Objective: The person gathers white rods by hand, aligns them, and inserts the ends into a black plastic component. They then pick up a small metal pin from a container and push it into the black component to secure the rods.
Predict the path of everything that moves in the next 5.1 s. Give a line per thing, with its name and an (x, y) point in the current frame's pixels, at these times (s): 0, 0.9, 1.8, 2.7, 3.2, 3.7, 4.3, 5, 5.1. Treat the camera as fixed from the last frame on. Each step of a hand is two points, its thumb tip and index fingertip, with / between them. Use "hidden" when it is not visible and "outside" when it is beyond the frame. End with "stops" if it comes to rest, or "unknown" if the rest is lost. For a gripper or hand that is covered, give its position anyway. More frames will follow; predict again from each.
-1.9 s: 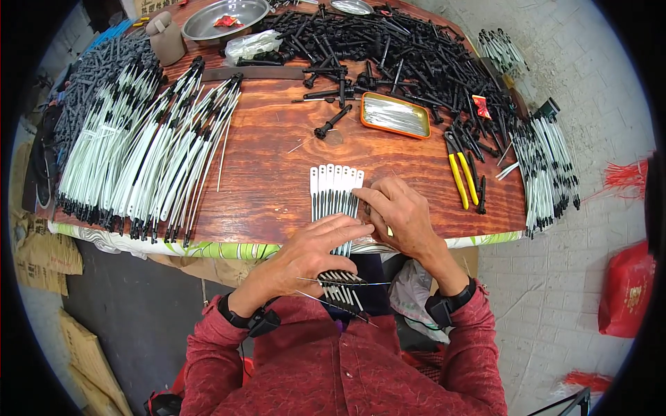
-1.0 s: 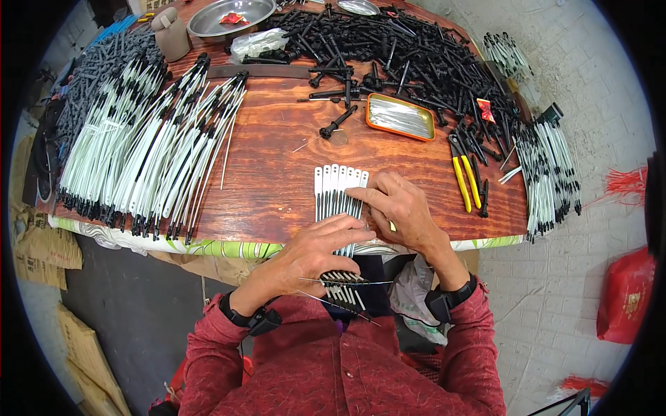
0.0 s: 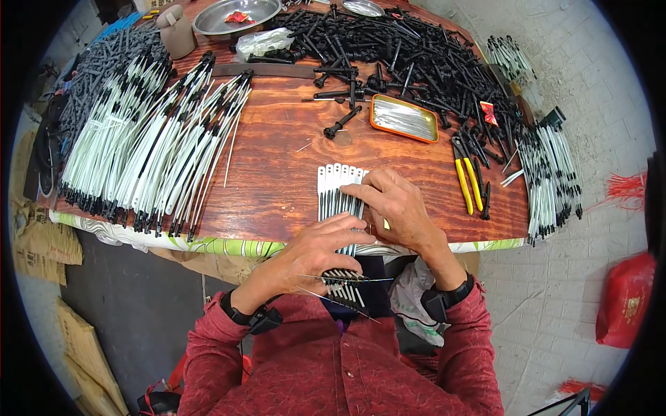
right hand: (370, 205)/(349, 188) (362, 208)/(342, 191) (360, 206)/(339, 191) (355, 205)/(332, 193) (366, 202)/(355, 190) (361, 198)/(355, 187) (339, 197)/(308, 187) (343, 200)/(332, 191) (344, 205)/(339, 197)

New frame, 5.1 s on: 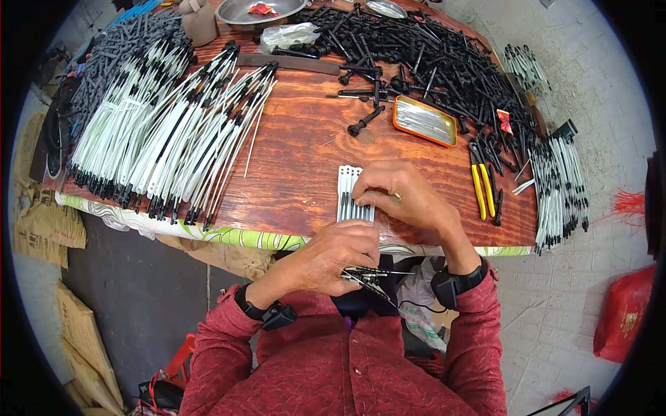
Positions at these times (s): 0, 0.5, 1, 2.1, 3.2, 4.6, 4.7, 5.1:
bundle of white rods with black tips: (356, 215) (356, 213) (362, 220) (365, 285) (367, 275) (362, 277) (360, 272) (357, 271)
left hand: (355, 284)/(373, 270) (362, 278)/(373, 263) (359, 272)/(370, 248) (358, 262)/(363, 233) (357, 219)/(367, 204) (377, 239)/(381, 229) (377, 239)/(382, 225) (370, 231)/(374, 218)
right hand: (365, 202)/(361, 194) (387, 230)/(378, 213) (354, 285)/(353, 253) (366, 260)/(349, 251) (368, 247)/(348, 246) (382, 251)/(342, 248) (381, 247)/(339, 248) (367, 254)/(331, 254)

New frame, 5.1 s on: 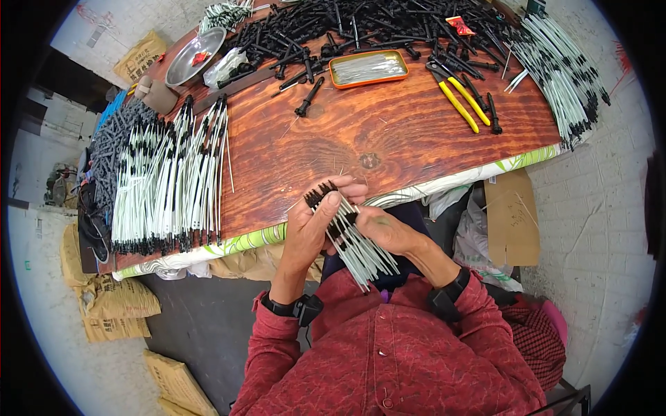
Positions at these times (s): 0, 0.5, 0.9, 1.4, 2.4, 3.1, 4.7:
bundle of white rods with black tips: (350, 235) (347, 232) (351, 232) (359, 217) (409, 171) (389, 202) hidden
left hand: (336, 193)/(347, 180) (338, 188)/(347, 171) (335, 182)/(344, 165) (329, 156)/(340, 138) (323, 52)/(315, 43) (322, 155)/(331, 134) (320, 150)/(331, 126)
right hand: (352, 215)/(329, 228) (334, 230)/(320, 214) (329, 223)/(318, 195) (331, 199)/(328, 205) (401, 146)/(383, 165) (380, 178)/(366, 190) unknown

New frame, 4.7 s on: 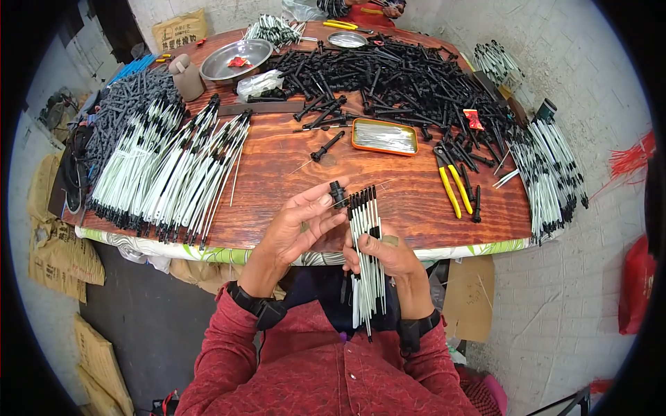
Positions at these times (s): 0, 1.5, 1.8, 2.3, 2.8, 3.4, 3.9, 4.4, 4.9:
left hand: (328, 198)/(341, 180) (329, 201)/(335, 190) (328, 202)/(335, 191) (314, 205)/(331, 186) (328, 212)/(328, 178) (323, 208)/(327, 182) (322, 205)/(328, 182) (322, 205)/(324, 182) (321, 205)/(322, 183)

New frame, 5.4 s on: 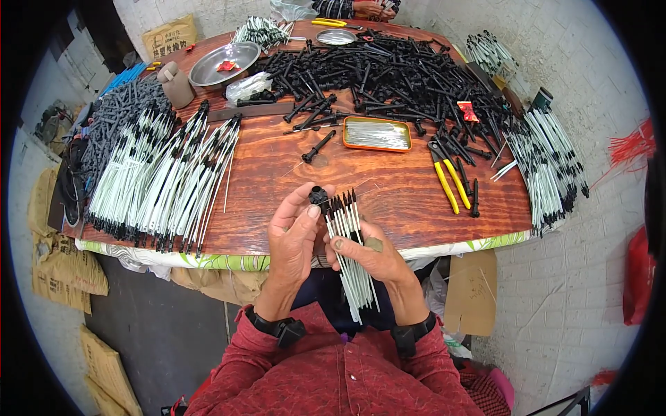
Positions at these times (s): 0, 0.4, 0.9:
left hand: (313, 208)/(312, 185) (306, 200)/(309, 181) (304, 191)/(313, 186)

